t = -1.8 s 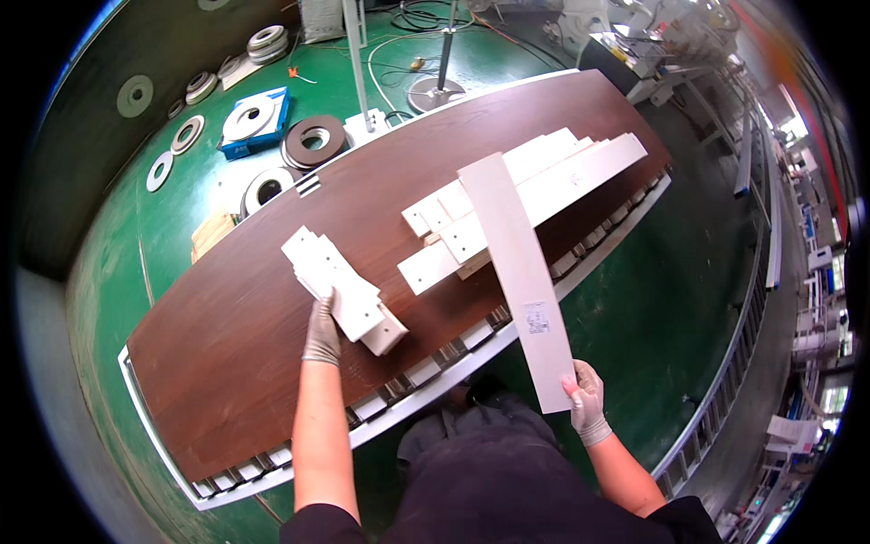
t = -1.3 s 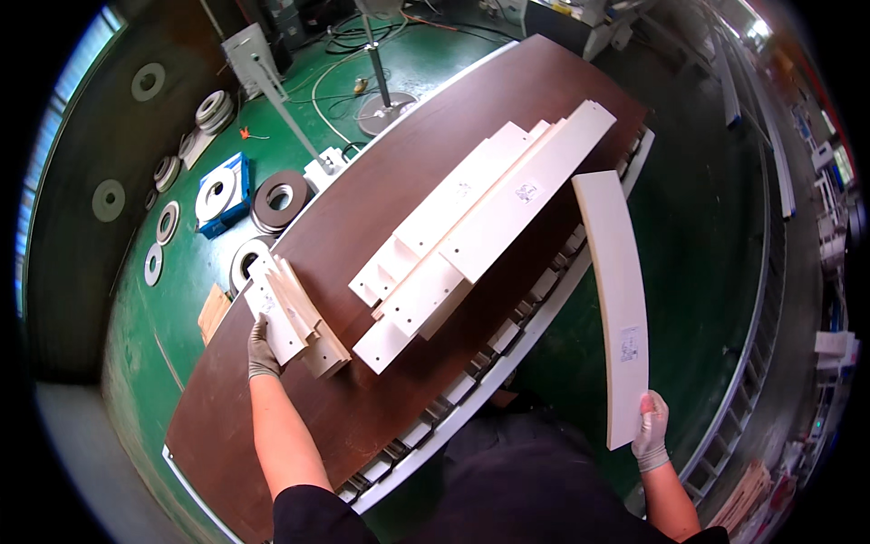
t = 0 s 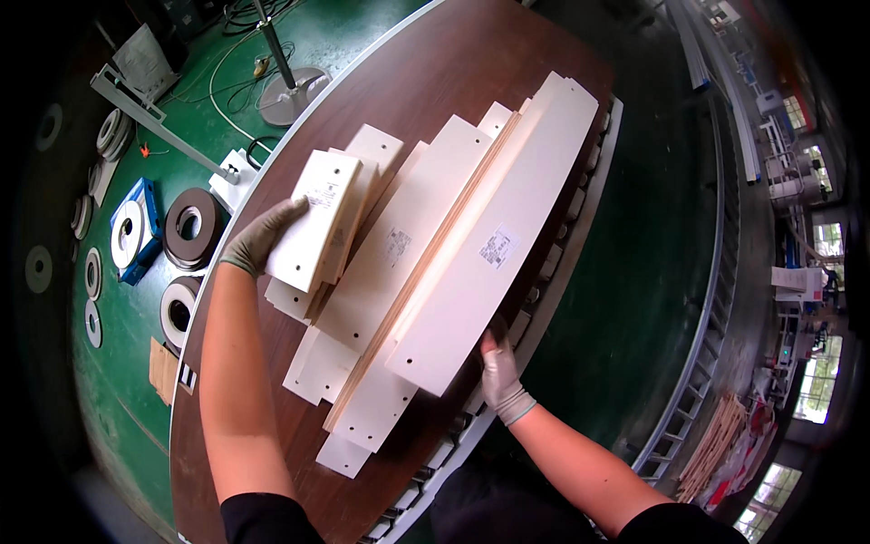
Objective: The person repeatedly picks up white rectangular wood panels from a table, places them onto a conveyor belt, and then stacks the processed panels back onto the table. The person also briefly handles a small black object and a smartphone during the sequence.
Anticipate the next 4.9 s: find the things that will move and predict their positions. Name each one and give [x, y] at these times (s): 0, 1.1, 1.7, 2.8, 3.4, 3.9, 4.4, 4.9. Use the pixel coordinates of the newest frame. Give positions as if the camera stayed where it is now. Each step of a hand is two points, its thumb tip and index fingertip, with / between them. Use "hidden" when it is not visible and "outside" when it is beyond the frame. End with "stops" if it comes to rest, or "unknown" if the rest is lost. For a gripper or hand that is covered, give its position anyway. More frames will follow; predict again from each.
long white wood panel: [496, 238] [559, 105] [544, 47] [558, 76] [524, 75] [559, 37] [564, 43] [564, 43]
stack of short white panels: [321, 218] [429, 114] [434, 81] [478, 50] stops
stack of long white panels: [415, 272] [478, 166] [488, 110] [513, 51] stops
left hand: [306, 196]/[322, 208] [427, 92]/[427, 106] [432, 58]/[420, 81] [513, 82]/[474, 60] [555, 138]/[537, 122] [591, 59]/[578, 48] [568, 8]/[565, 20] outside
right hand: [490, 329]/[482, 312] [551, 118]/[540, 125] [542, 55]/[536, 70] [572, 104]/[559, 103] [613, 139]/[610, 145] [643, 87]/[643, 92] [617, 51]/[613, 52] outside

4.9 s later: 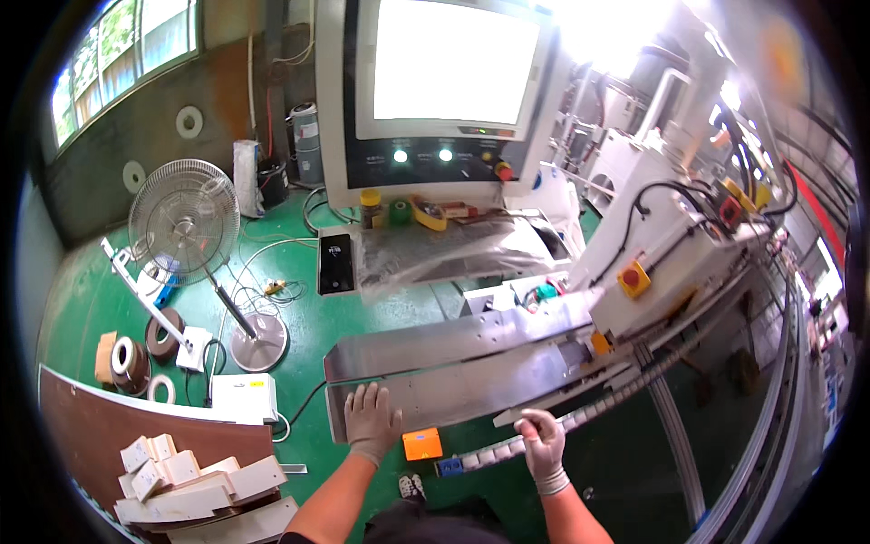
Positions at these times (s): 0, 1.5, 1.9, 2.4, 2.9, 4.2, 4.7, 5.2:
small black smartwatch: hidden [446, 206] [458, 305] [467, 401] [479, 409] [472, 408] [475, 417] [475, 418]
left hand: [397, 413]/[383, 390] [389, 412]/[377, 396] [389, 407]/[378, 390] [474, 425]/[457, 381] [481, 435]/[468, 391] [478, 432]/[462, 394] [479, 439]/[463, 401] [480, 441]/[464, 405]
right hand: [524, 423]/[523, 416] [443, 209]/[454, 200] [467, 304]/[460, 281] [469, 414]/[466, 380] [479, 429]/[476, 392] [705, 409]/[698, 401] unknown

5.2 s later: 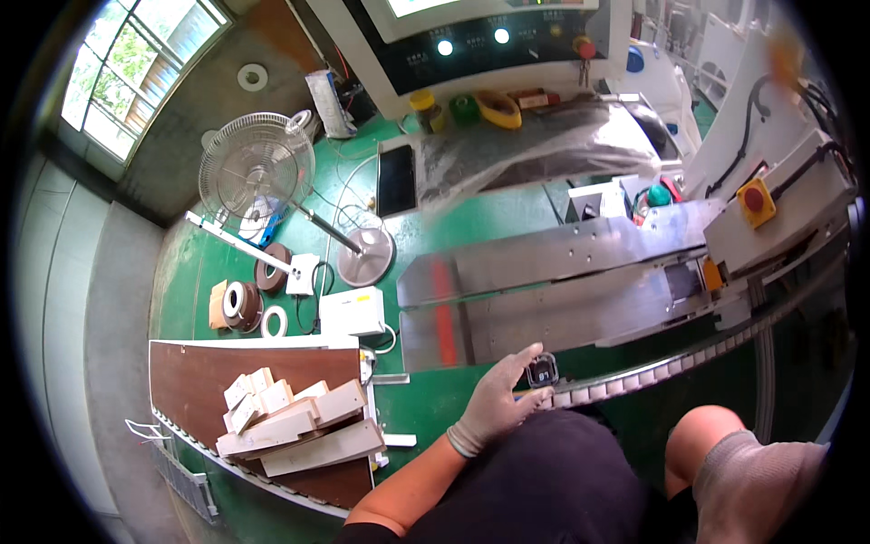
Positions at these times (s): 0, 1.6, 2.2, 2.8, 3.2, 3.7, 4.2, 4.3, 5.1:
long white wood panel: [324, 450] [311, 454] [337, 465] [503, 524] [615, 479] [640, 398] [684, 352] [700, 346] [784, 342]
small black smartwatch: [541, 370] [522, 258] [491, 269] stops
left hand: [547, 394]/[538, 347] [378, 455]/[358, 429] [428, 456]/[419, 436] [484, 503]/[492, 471] [597, 459]/[634, 443] [595, 350]/[596, 357] [638, 336]/[637, 349] [648, 334]/[646, 346] [731, 289]/[728, 308]

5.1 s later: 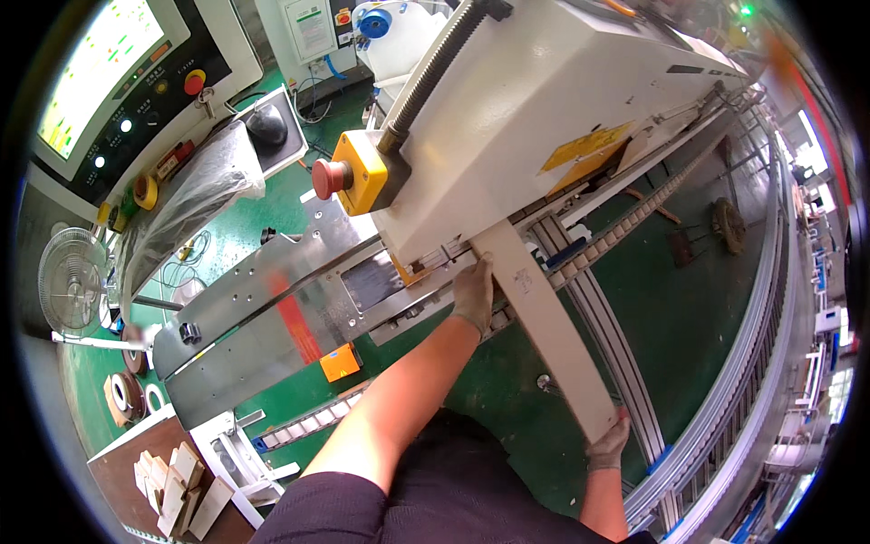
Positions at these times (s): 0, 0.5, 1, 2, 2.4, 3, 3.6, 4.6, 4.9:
long white wood panel: [551, 330] [548, 359] stops
long white wood panel: [211, 509] [211, 509] [211, 509] [238, 490] [255, 455] [360, 415] [404, 368] [574, 298] [599, 286]
left hand: [483, 253]/[491, 275] [412, 383]/[400, 352] [249, 484]/[257, 479] [234, 500]/[233, 482] [197, 445]/[206, 426] [321, 366]/[337, 377] [359, 342]/[380, 350] [487, 293]/[485, 292] [368, 373]/[370, 370]
right hand: [625, 407]/[606, 393] [547, 344]/[549, 334] [272, 442]/[279, 420] [252, 468]/[253, 455] [399, 475]/[422, 464] [427, 478]/[442, 485] [474, 449]/[484, 458] [564, 313]/[574, 307] [374, 374]/[377, 363]

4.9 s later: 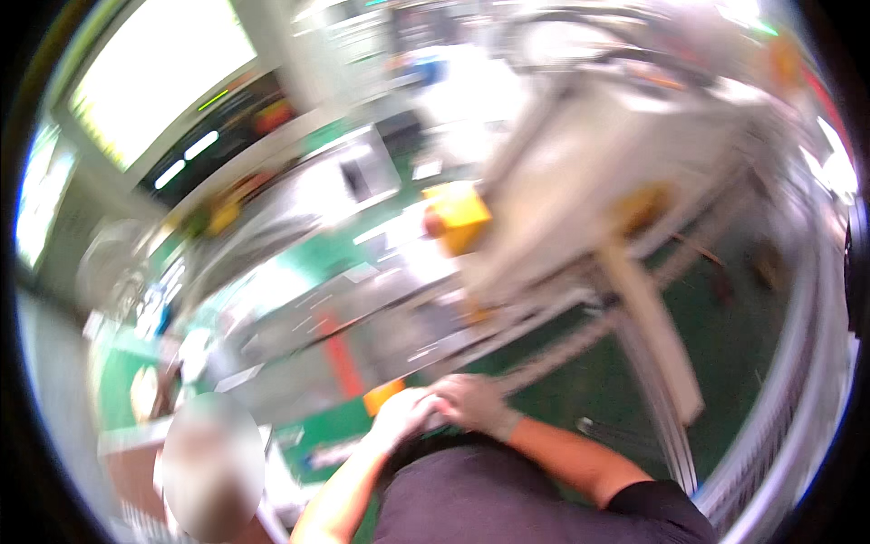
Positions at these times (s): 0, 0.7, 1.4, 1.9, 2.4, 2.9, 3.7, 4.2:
notched white wood panel: [190, 508] [190, 508] [186, 512] [215, 516] [208, 522] [269, 464] [418, 417] [502, 373]
left hand: [435, 403]/[435, 401] [230, 501]/[236, 506] [227, 492]/[236, 491] [291, 487]/[307, 477] [233, 525]/[235, 513] [288, 443]/[305, 433] [412, 388]/[420, 402] [478, 360]/[481, 375]
right hand: [444, 404]/[447, 393] [342, 437]/[349, 427] [316, 440]/[323, 434] [275, 473]/[278, 464] [291, 495]/[282, 476] [460, 504]/[481, 500] [513, 511]/[524, 525] [577, 479]/[584, 494]

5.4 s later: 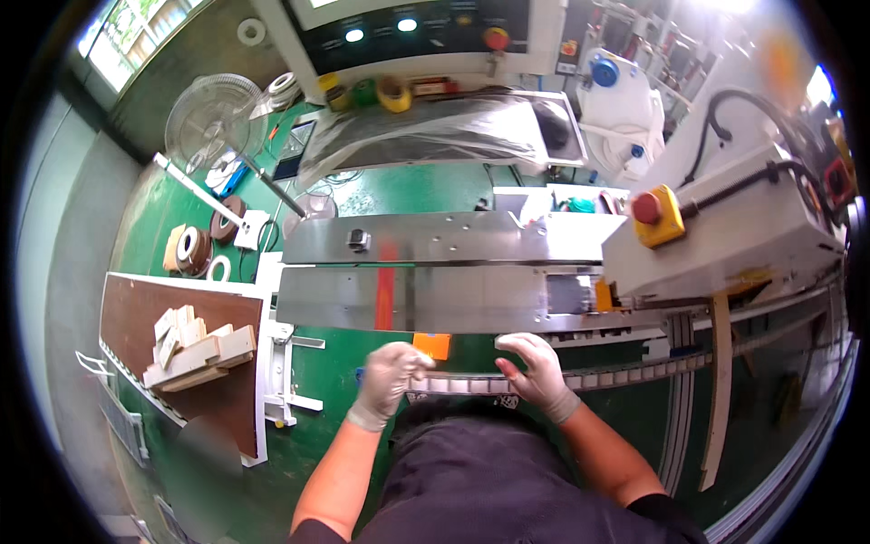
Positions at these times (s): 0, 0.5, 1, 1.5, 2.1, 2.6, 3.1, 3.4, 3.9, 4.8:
small black smartwatch: [359, 241] [363, 239] [334, 276] [374, 332] [427, 321] [365, 260] [286, 192] [280, 155] [278, 163] [390, 320]
right hand: [499, 360]/[503, 343] [368, 255]/[377, 217] [340, 294]/[343, 260] [389, 350]/[381, 312] [431, 344]/[425, 305] [403, 319]/[410, 271] [457, 377]/[466, 357] [457, 372]/[463, 358] [459, 372]/[462, 363] [396, 326]/[399, 321]

